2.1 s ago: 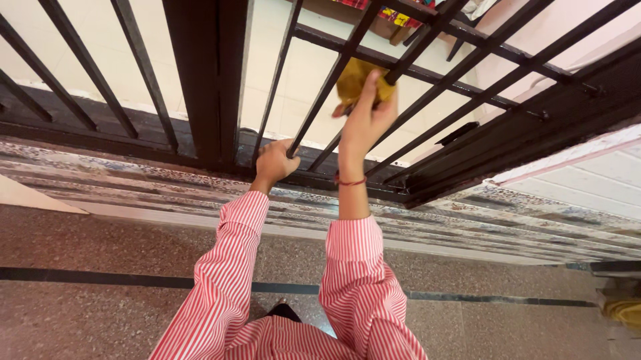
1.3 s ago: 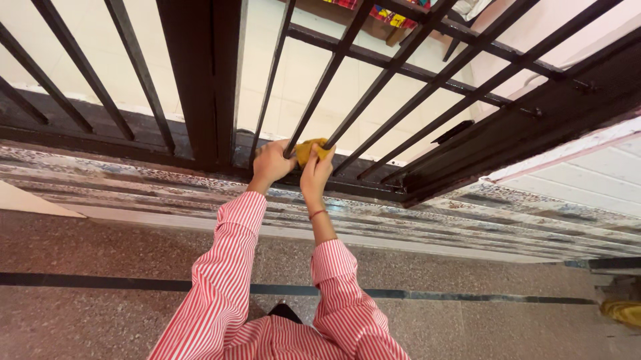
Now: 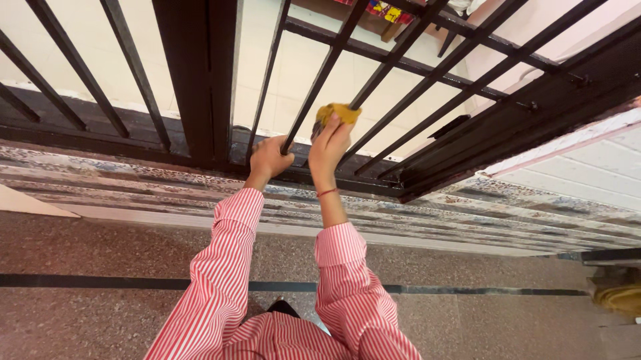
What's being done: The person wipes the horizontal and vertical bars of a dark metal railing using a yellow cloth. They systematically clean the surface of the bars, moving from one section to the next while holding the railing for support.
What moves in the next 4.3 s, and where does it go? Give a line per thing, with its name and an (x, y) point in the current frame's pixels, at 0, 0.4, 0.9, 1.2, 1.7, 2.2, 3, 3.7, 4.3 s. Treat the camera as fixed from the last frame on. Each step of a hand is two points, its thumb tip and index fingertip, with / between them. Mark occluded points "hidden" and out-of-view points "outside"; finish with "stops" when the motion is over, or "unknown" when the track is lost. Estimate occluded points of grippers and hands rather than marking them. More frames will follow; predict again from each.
yellow cloth with patterned side: (335, 116) (310, 147) (359, 89) (360, 85) (324, 128) (307, 148) (302, 193) (303, 205) (296, 187)
left hand: (290, 154)/(287, 151) (290, 152)/(290, 145) (292, 154)/(290, 146) (290, 153)/(289, 146) (288, 154)/(284, 147) (297, 163)/(282, 143) (302, 185)/(303, 178) (296, 183)/(292, 183) (273, 189)/(286, 189)
right hand: (335, 115)/(335, 111) (308, 150)/(311, 144) (357, 95)/(362, 86) (365, 88)/(357, 83) (321, 130)/(321, 125) (306, 152)/(308, 147) (291, 199)/(298, 168) (298, 193)/(305, 192) (275, 197)/(278, 190)

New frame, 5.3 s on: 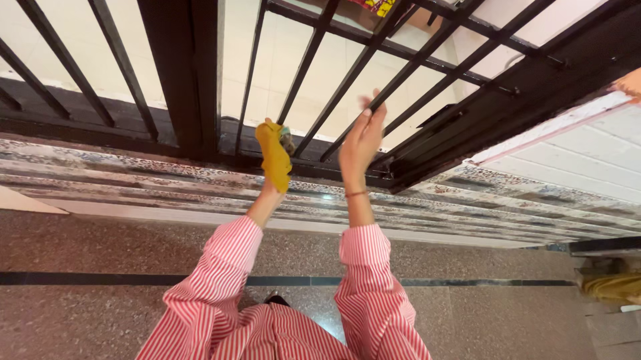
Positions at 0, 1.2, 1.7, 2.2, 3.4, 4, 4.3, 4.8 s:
yellow cloth with patterned side: (274, 153) (257, 179) (269, 170) (263, 128) (260, 148) (310, 48) (289, 91) (262, 150)
left hand: (269, 123)/(284, 129) (252, 164)/(269, 159) (258, 162)/(268, 154) (275, 132)/(275, 127) (260, 155)/(261, 145) (320, 52)/(299, 52) (297, 104)/(284, 101) (263, 160)/(259, 158)
right hand: (367, 108)/(379, 87) (281, 159)/(285, 154) (305, 146)/(308, 145) (368, 108)/(377, 92) (372, 105)/(360, 102) stops

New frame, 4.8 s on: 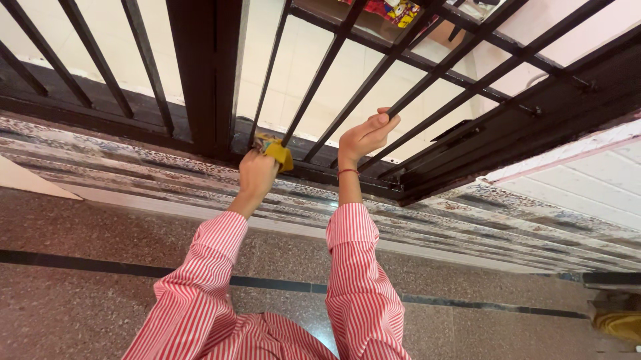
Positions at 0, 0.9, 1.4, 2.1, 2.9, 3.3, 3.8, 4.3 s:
yellow cloth with patterned side: (275, 151) (309, 81) (277, 150) (333, 56) (278, 146) (293, 133) (336, 69) (304, 120)
left hand: (276, 160)/(272, 159) (307, 91)/(306, 85) (273, 159)/(272, 155) (335, 67)/(326, 59) (278, 158)/(277, 153) (295, 136)/(295, 121) (340, 66)/(344, 69) (306, 121)/(309, 115)

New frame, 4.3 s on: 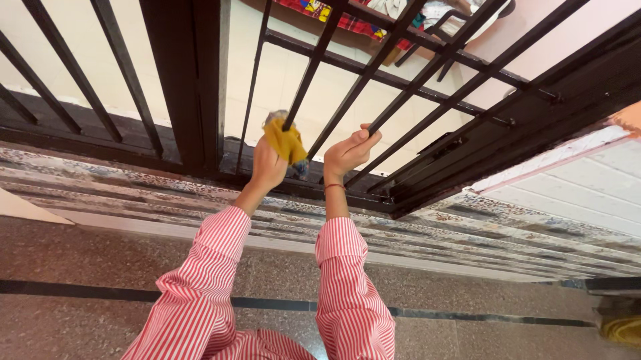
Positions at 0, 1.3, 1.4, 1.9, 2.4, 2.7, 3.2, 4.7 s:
yellow cloth with patterned side: (286, 140) (297, 127) (289, 140) (229, 177) (209, 173) (237, 171) (256, 71) (246, 140)
left hand: (288, 141)/(292, 134) (284, 123)/(291, 118) (277, 140)/(285, 136) (219, 175)/(224, 162) (223, 186)/(224, 180) (249, 178)/(245, 172) (267, 83)/(272, 67) (252, 151)/(252, 142)

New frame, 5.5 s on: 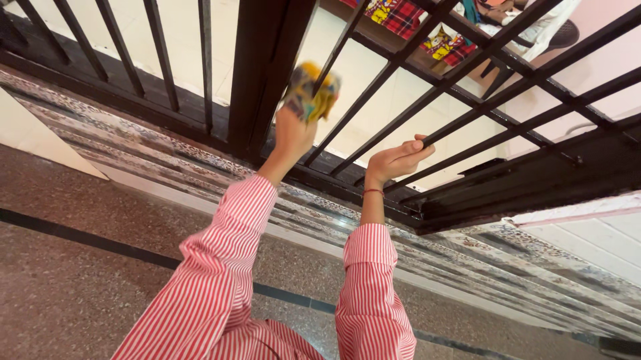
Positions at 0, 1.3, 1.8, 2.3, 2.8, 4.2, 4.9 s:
yellow cloth with patterned side: (311, 92) (341, 44) (289, 132) (299, 113) (334, 56) (237, 160) (262, 149)
left hand: (316, 108)/(315, 100) (350, 50)/(344, 45) (294, 142)/(291, 134) (306, 124)/(301, 113) (332, 71)/(333, 65) (241, 165)/(246, 162) (275, 165)/(264, 172)

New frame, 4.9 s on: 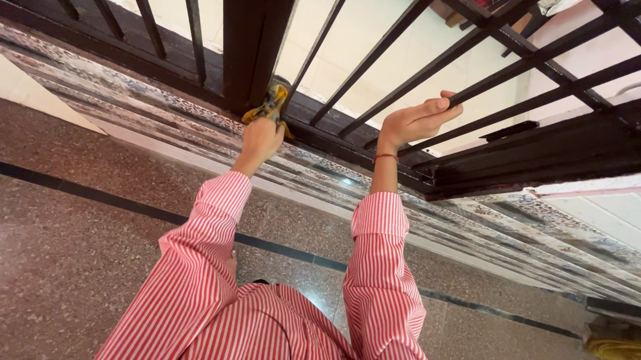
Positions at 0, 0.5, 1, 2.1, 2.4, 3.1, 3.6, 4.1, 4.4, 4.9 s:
yellow cloth with patterned side: (269, 108) (268, 105) (264, 116) (296, 124) (292, 125) (297, 130) (308, 112) (316, 113) (318, 130) (356, 126)
left hand: (283, 126)/(271, 133) (280, 129)/(272, 134) (275, 135)/(268, 140) (321, 149)/(308, 138) (308, 166)/(288, 154) (328, 172)/(311, 134) (330, 168)/(316, 137) (341, 162)/(337, 119) (336, 183)/(332, 144) (391, 157)/(387, 135)
right hand: (447, 101)/(449, 91) (446, 101)/(449, 90) (448, 100)/(446, 90) (449, 105)/(450, 92) (446, 103)/(449, 92) (447, 104)/(442, 94) (450, 109)/(444, 98) stops

